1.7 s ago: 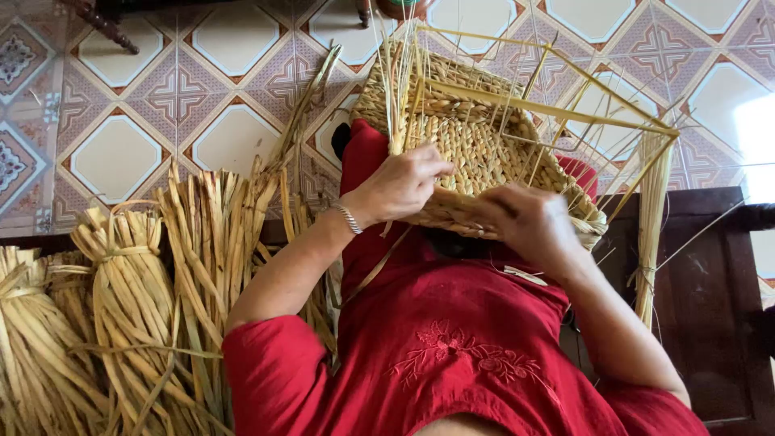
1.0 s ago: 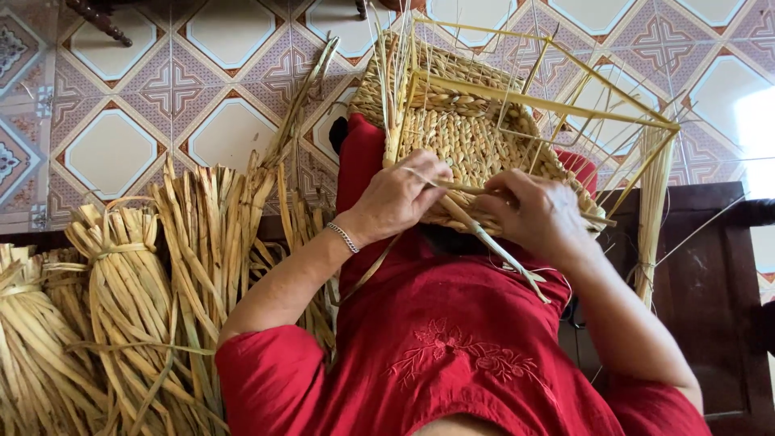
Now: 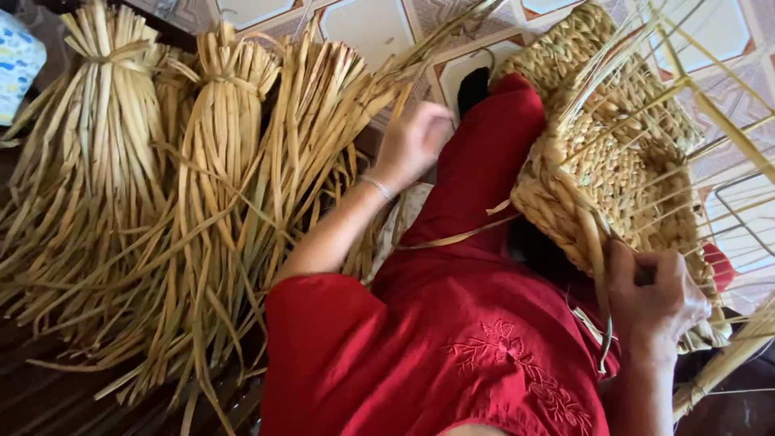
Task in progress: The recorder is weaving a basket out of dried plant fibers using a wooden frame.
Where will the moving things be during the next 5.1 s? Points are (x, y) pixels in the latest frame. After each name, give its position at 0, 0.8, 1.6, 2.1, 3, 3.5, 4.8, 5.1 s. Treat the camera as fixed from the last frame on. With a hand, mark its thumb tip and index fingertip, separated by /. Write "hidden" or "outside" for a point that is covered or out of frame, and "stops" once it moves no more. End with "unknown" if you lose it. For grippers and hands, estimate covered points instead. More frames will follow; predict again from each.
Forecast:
woven basket with frame: (630, 194) (628, 186) (675, 235) (680, 232) (672, 227) (665, 226) (672, 226) (677, 231)
long dried fiber strand: hidden (447, 80) (684, 380) (727, 324) (662, 340) (621, 266) (626, 263) (636, 285)
left hand: (444, 123)/(447, 115) (400, 134)/(405, 133) (532, 261)/(546, 251) (593, 224)/(601, 218) (596, 227)/(595, 221) (589, 206)/(621, 193) (601, 249)/(611, 245) (629, 234)/(668, 213)
right hand: (627, 259)/(637, 277) (630, 254)/(657, 255) outside (751, 345)/(772, 348) (607, 254)/(628, 255) (624, 293)/(638, 282) (638, 270)/(660, 293) (646, 295)/(663, 308)

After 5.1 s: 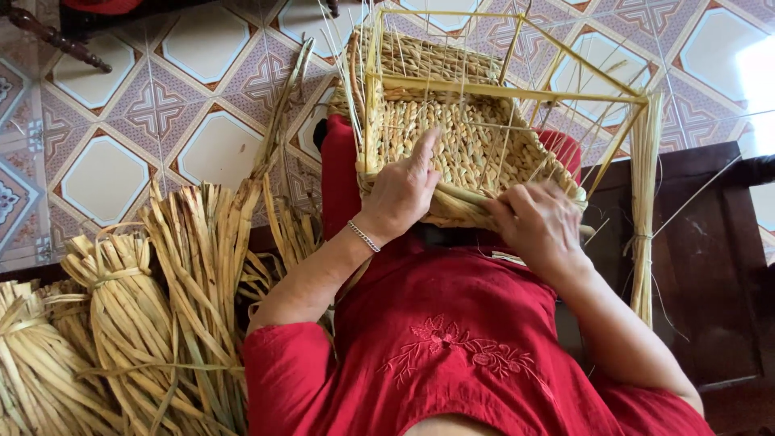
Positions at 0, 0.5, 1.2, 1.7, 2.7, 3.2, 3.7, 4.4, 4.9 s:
long dried fiber strand: (472, 200) (489, 203) (491, 186) (474, 200) (516, 202) hidden hidden hidden hidden
left hand: (438, 168)/(443, 137) (441, 184)/(453, 173) (457, 193)/(459, 170) (454, 183)/(444, 184) (469, 204)/(483, 182) (464, 170)/(462, 164) (461, 172)/(467, 180) (491, 173)/(473, 164) (487, 163)/(479, 159)
right hand: (485, 202)/(505, 201) (517, 212)/(520, 203) (497, 189)/(506, 179) (479, 204)/(493, 189) (499, 212)/(504, 192) (487, 170)/(478, 150) (490, 173)/(493, 161) (485, 195)/(497, 168) (505, 213)/(513, 216)

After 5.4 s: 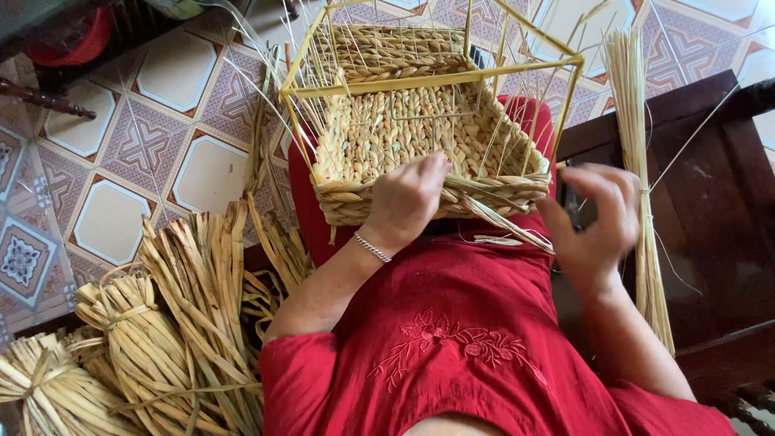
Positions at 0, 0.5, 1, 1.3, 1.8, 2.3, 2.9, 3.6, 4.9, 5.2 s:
left hand: (452, 166)/(443, 154) (452, 175)/(449, 174) (453, 216)/(448, 196) (468, 200)/(462, 178) (449, 197)/(462, 172) (450, 202)/(463, 176) (446, 189)/(458, 176) (464, 203)/(461, 171) (454, 165)/(453, 158) (454, 171)/(460, 147)
right hand: (537, 195)/(558, 185) (486, 231)/(493, 220) (499, 178)/(503, 178) (504, 170)/(504, 167) (500, 164)/(506, 161) (495, 168)/(501, 164) (471, 210)/(471, 194) (465, 195)/(471, 190) (506, 191)/(505, 184) (471, 235)/(483, 201)

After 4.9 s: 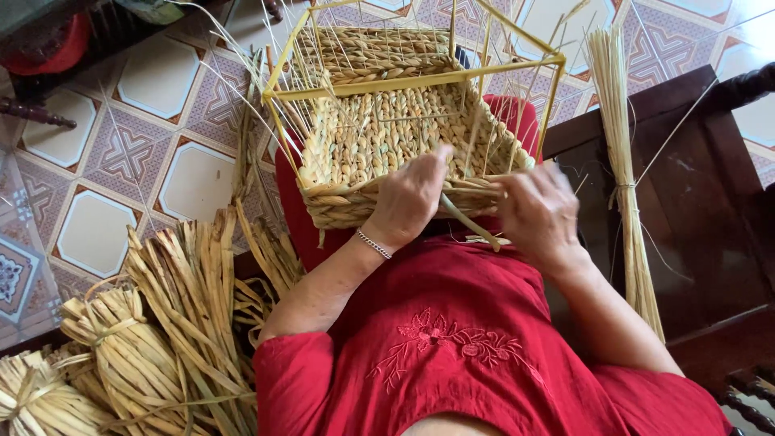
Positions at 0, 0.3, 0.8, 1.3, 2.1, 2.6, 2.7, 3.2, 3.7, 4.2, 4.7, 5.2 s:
woven basket with frame: (409, 131) (411, 131) (410, 133) (408, 134) (402, 136) (385, 137) (384, 134) (383, 132) (381, 131) (389, 129) (392, 137) (394, 139)
left hand: (446, 162)/(445, 154) (446, 168)/(451, 143) (457, 209)/(472, 177) (460, 195)/(450, 185) (458, 168)/(448, 168) (444, 169)/(434, 171) (442, 167)/(436, 167) (443, 167)/(433, 165) (445, 167)/(437, 158) (447, 160)/(425, 117) (243, 247)/(230, 238) (256, 284)/(239, 285)
right hand: (498, 187)/(497, 180) (464, 232)/(474, 197) (473, 198)/(479, 183) (477, 183)/(496, 177) (482, 179)/(513, 189) (474, 169)/(509, 188) (476, 163)/(508, 185) (476, 160)/(505, 180) (476, 160)/(506, 180) (476, 155)/(504, 176) (478, 162)/(507, 183) (481, 161)/(508, 181)

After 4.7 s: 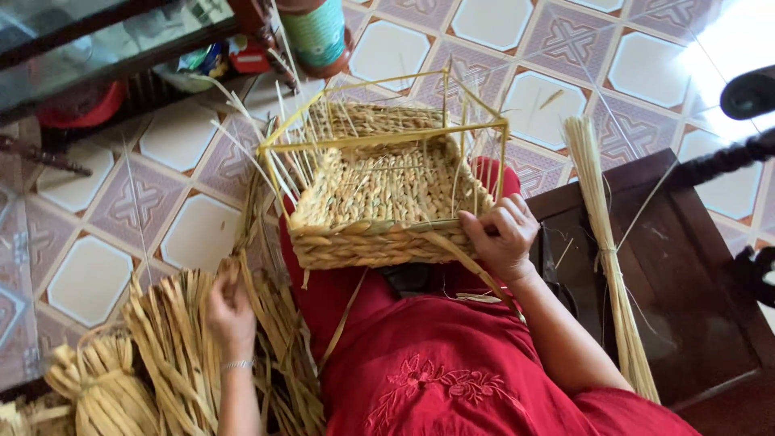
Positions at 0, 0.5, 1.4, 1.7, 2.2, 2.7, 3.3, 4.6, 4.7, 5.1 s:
black scissors: (551, 276) (551, 276) (551, 276) (551, 276) (551, 276) (551, 276) (536, 269) (496, 274) stops
wide dried fiber strand: hidden hidden (255, 268) (388, 270) (437, 270) (426, 292) (448, 282) (434, 288) (434, 287) (442, 296)
left hand: (242, 285)/(230, 276) (248, 327)/(230, 327) (254, 315)/(254, 310) (355, 301)/(356, 292) (421, 293)/(422, 270) (453, 261)/(446, 248) (472, 242)/(473, 232) (450, 223)/(455, 222) (450, 223)/(453, 222) (463, 241)/(467, 239)
right hand: (463, 211)/(488, 230) (465, 210)/(488, 227) (481, 218)/(491, 218) (458, 263)/(462, 242) (462, 262)/(463, 255) (560, 270)/(566, 269) (533, 299)/(550, 283) (480, 308)/(501, 258) (479, 309)/(498, 261) (477, 307)/(493, 253)

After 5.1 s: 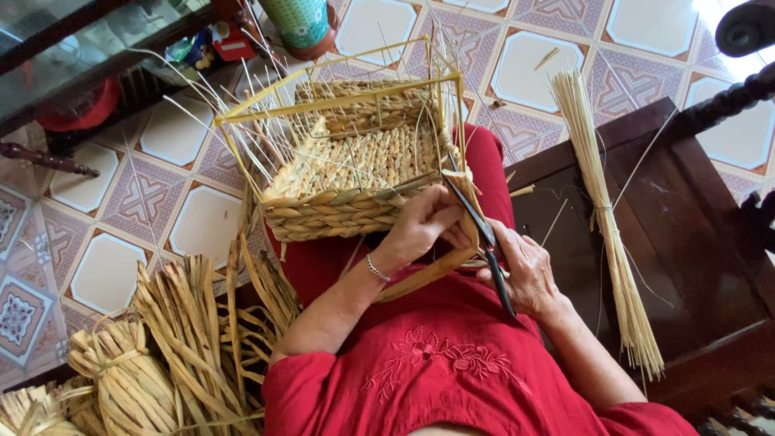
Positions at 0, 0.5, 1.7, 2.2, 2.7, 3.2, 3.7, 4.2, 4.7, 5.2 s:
black scissors: (487, 237) (524, 249) hidden hidden (551, 255) stops
wide dried fiber strand: (438, 266) (440, 263) (480, 225) (437, 231) (413, 227) (428, 243) (423, 237) (426, 234) (434, 252) (439, 249)
left hand: (456, 209)/(460, 208) (457, 210)/(457, 212) (467, 238)/(469, 219) (413, 239)/(428, 216) (383, 221)/(392, 204) (418, 276)/(413, 271) (404, 237)/(400, 231) (410, 246)/(399, 225) (425, 269)/(417, 260) (440, 265)/(439, 228)
right hand: (472, 274)/(487, 219) (502, 255)/(512, 223) (511, 208)/(507, 200) (483, 229)/(476, 204) (469, 244)/(466, 227) (470, 218)/(467, 214) (465, 242)/(463, 236) (449, 242)/(449, 222) (453, 236)/(450, 227) (454, 239)/(446, 221)

